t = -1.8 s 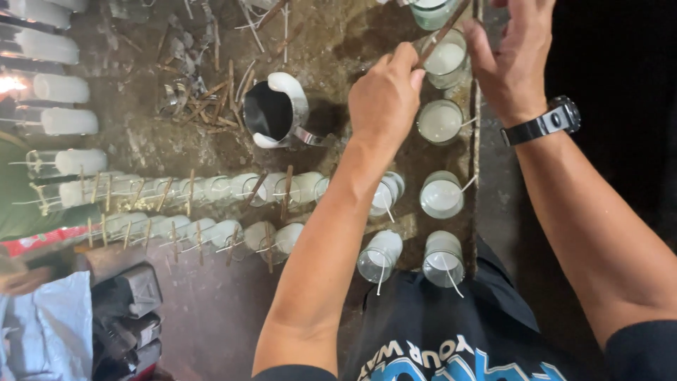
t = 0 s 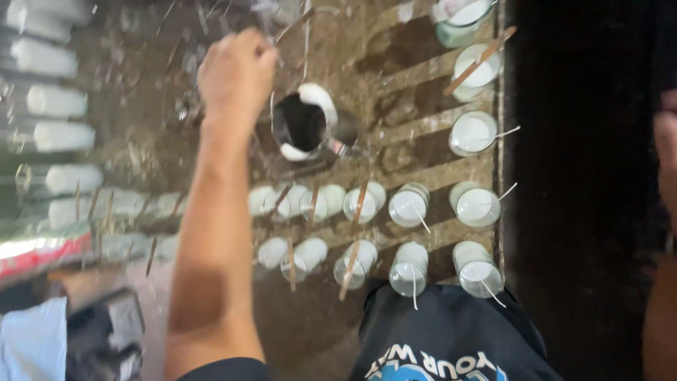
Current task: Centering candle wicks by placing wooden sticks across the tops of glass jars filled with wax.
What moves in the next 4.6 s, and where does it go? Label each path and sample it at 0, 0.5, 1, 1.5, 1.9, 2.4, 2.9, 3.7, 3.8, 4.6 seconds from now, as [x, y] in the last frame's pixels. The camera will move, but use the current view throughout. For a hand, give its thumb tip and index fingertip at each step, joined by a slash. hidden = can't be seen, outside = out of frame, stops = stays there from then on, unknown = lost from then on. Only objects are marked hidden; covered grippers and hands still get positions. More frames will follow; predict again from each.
dark brown wooden stick with wax patch: hidden [297, 25] [289, 47] [259, 81] [222, 63] [194, 50] [427, 265] [557, 334] [551, 344] [517, 199]
left hand: [276, 55]/[272, 56] [290, 41]/[280, 37] [281, 58]/[278, 58] [247, 93]/[253, 81] [213, 84]/[221, 77] [193, 83]/[199, 74] [389, 298]/[389, 289] [515, 356]/[524, 337] [508, 352]/[517, 340] [485, 227]/[487, 209]

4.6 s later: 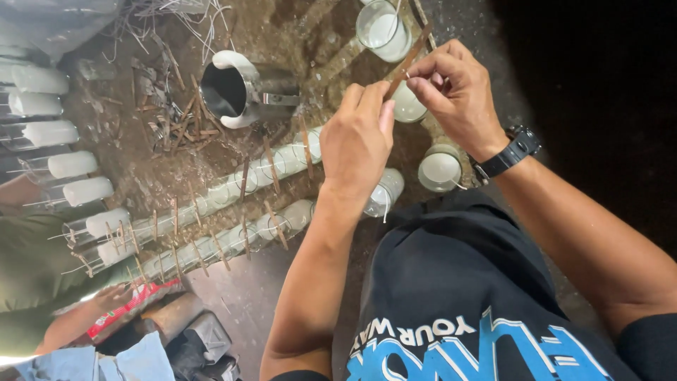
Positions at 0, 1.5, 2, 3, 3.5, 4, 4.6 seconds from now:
left hand: [391, 106]/[385, 87] [386, 109]/[390, 78] [391, 106]/[387, 79] [379, 94]/[389, 78] [381, 95]/[384, 74] [391, 109]/[391, 77] [401, 106]/[400, 81]
right hand: [409, 77]/[410, 80] [413, 79]/[417, 83] [411, 80]/[415, 86] [404, 77]/[410, 82] [405, 78]/[409, 83] [406, 78]/[410, 83] [420, 65]/[433, 72]

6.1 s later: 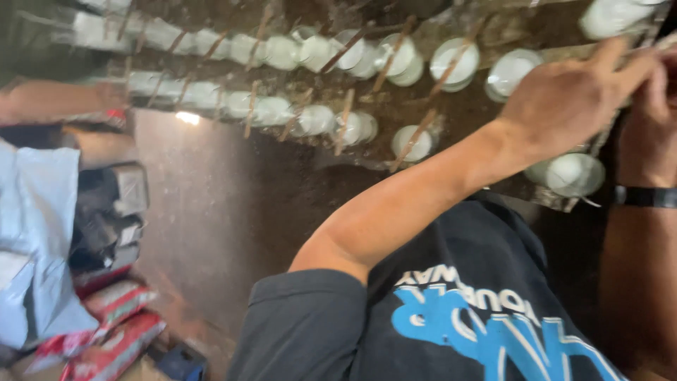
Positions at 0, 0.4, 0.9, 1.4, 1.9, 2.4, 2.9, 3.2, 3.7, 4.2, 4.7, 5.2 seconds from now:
dark brown wooden stick with wax patch: [658, 47] [663, 42] [658, 36] [652, 49] [656, 43] [644, 40] [647, 25] [651, 2] [663, 19] [665, 25] [666, 30] outside
left hand: [625, 84]/[654, 55] [595, 86]/[634, 52] [594, 85]/[636, 55] [604, 81]/[641, 49] [611, 76]/[635, 52] [620, 57]/[609, 56] [612, 39]/[618, 44] [634, 30]/[625, 50] [621, 23]/[619, 45] outside [631, 54]/[639, 41] [647, 49]/[638, 46]
right hand: [651, 64]/[640, 61] [645, 55]/[644, 64] [645, 49]/[643, 52] [655, 53]/[651, 50] [635, 61]/[643, 59] [634, 59]/[636, 59] [629, 54]/[645, 65] [626, 50]/[649, 61] [644, 62]/[646, 61] [633, 53]/[637, 55] [662, 54]/[661, 49] outside

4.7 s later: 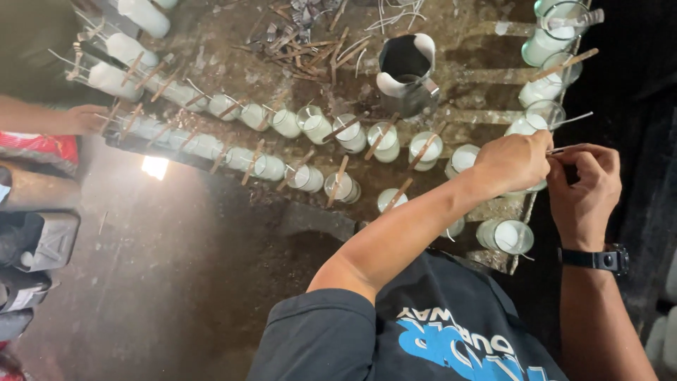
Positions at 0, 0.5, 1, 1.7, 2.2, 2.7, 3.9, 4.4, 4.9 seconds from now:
dark brown wooden stick with wax patch: [556, 150] [563, 148] [596, 51] [568, 158] [562, 157] [569, 133] [572, 147] [552, 147] [540, 146]
left hand: [540, 160]/[543, 155] [548, 159]/[543, 158] [580, 58]/[582, 70] [545, 159]/[547, 164] [537, 156]/[538, 160] [554, 147]/[547, 134] [553, 159]/[542, 152] [537, 146]/[541, 145] [521, 148]/[535, 144]
right hand: [557, 164]/[556, 161] [577, 158]/[576, 156] [560, 172]/[561, 167] [549, 171]/[553, 169] [560, 179]/[552, 174] [554, 171]/[556, 170] [547, 163]/[552, 165] [545, 159]/[547, 162] [540, 159]/[542, 159]

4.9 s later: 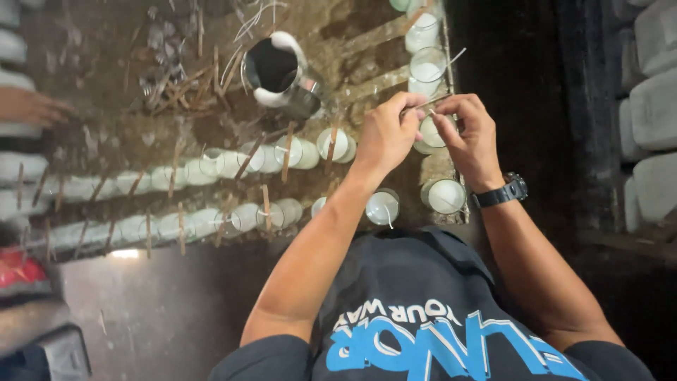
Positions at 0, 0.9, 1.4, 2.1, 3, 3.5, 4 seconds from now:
dark brown wooden stick with wax patch: [428, 103] [426, 105] [433, 108] [411, 182] [364, 208] [366, 208] [365, 203]
left hand: [412, 113]/[424, 102] [419, 115]/[426, 101] [427, 120]/[433, 100] [385, 190]/[390, 176] [357, 225]/[351, 218] stops
right hand: [434, 115]/[437, 114] [434, 112]/[436, 113] [441, 107]/[441, 111] [447, 207]/[446, 200] [364, 209]/[377, 210] stops

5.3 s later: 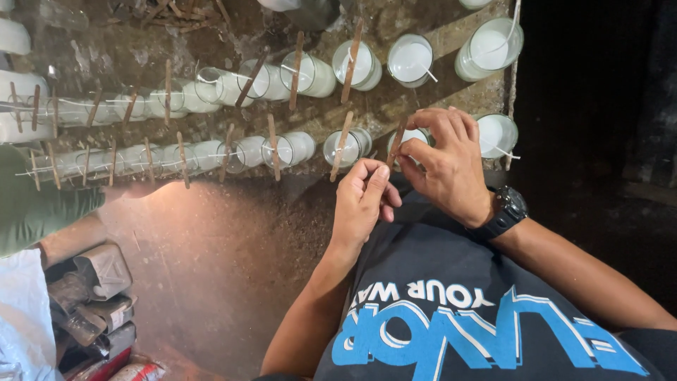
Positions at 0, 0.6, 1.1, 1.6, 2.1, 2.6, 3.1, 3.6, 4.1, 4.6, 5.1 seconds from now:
dark brown wooden stick with wax patch: [396, 143] [382, 139] [402, 141] [408, 145] [389, 143] [399, 134] [382, 131] [401, 130] [402, 132] [415, 144] [319, 77]
left hand: [383, 167]/[391, 173] [375, 165]/[386, 169] [388, 160]/[394, 157] [401, 157]/[390, 155] [394, 159]/[382, 154] [394, 162]/[391, 157] [378, 149]/[372, 145] [400, 160]/[413, 183] [398, 154]/[404, 182] [399, 154]/[399, 150] [301, 89]/[311, 83]
right hand: [397, 152]/[408, 155] [395, 157]/[403, 157] [399, 150]/[409, 153] [399, 150]/[409, 151] [402, 150]/[411, 152] [400, 149]/[411, 151] [408, 143]/[417, 147] [409, 140]/[414, 143] [408, 138]/[413, 138] [424, 145]/[419, 145] [319, 67]/[328, 79]

